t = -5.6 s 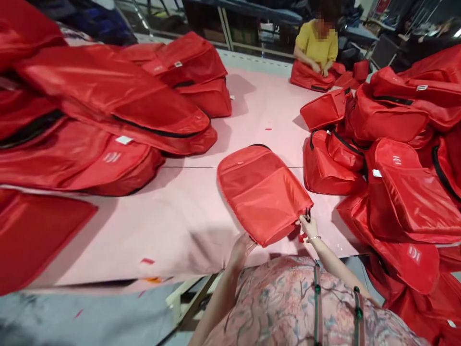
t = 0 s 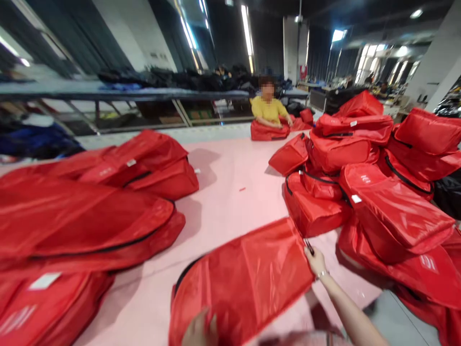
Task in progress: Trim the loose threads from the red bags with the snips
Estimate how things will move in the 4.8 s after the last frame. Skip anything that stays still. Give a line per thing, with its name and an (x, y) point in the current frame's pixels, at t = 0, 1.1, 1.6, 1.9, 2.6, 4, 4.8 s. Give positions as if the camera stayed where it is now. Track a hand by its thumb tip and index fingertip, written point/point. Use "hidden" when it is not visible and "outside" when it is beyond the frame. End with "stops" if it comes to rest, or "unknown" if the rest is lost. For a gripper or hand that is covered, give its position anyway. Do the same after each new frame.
red fabric bag: (241, 284) (226, 330) (220, 345) outside outside outside outside
black thread snips: (310, 248) (288, 275) (288, 276) (289, 278) (289, 293) (292, 276) (279, 252)
right hand: (306, 248)/(306, 254) (282, 279)/(286, 282) (280, 286)/(286, 290) (284, 285)/(287, 288) (291, 298)/(289, 291) (295, 281)/(292, 276) (274, 261)/(275, 259)

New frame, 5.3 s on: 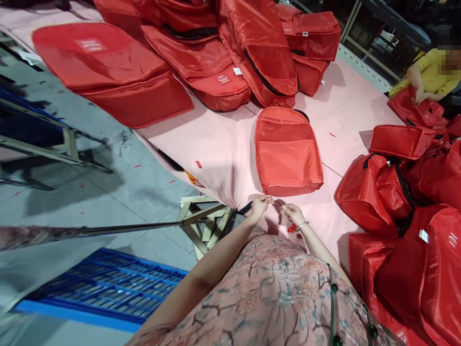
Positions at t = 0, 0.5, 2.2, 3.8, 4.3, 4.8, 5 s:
red fabric bag: (288, 153) (288, 153) (328, 158) hidden (423, 216) (380, 209) (368, 193)
black thread snips: (301, 193) (274, 201) (323, 230) hidden (322, 209) (318, 216) (315, 216)

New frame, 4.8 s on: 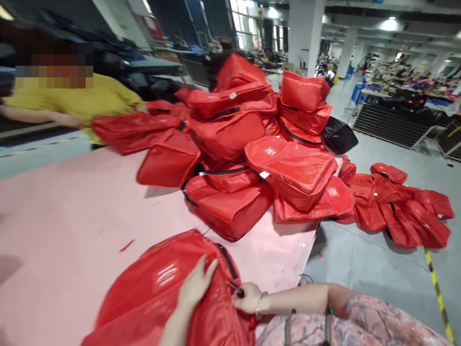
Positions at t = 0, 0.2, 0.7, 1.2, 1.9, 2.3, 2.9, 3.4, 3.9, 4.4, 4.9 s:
red fabric bag: (176, 298) (156, 330) outside (168, 324) (169, 319) (162, 322) (163, 323) (156, 328) (154, 332) (152, 334) (150, 335)
black thread snips: (236, 289) (236, 296) (203, 287) (195, 285) (206, 280) (205, 280) (203, 280) (205, 277) (195, 294) (188, 305) (207, 275)
left hand: (213, 263)/(207, 259) (218, 270)/(205, 272) (150, 298)/(129, 287) (154, 323)/(94, 334) (167, 313)/(108, 331) (189, 312)/(176, 310) (185, 309)/(191, 308) (177, 320)/(186, 311) (180, 320)/(187, 308) (180, 320)/(189, 308) (168, 328)/(168, 308)
right hand: (234, 304)/(235, 307) (230, 306)/(235, 309) (191, 302)/(195, 303) (186, 303)/(195, 300) (198, 301)/(203, 291) (197, 297)/(202, 292) (196, 301)/(201, 293) (207, 283)/(203, 275) (200, 292)/(198, 285) (193, 299)/(201, 291) (207, 281)/(205, 271)

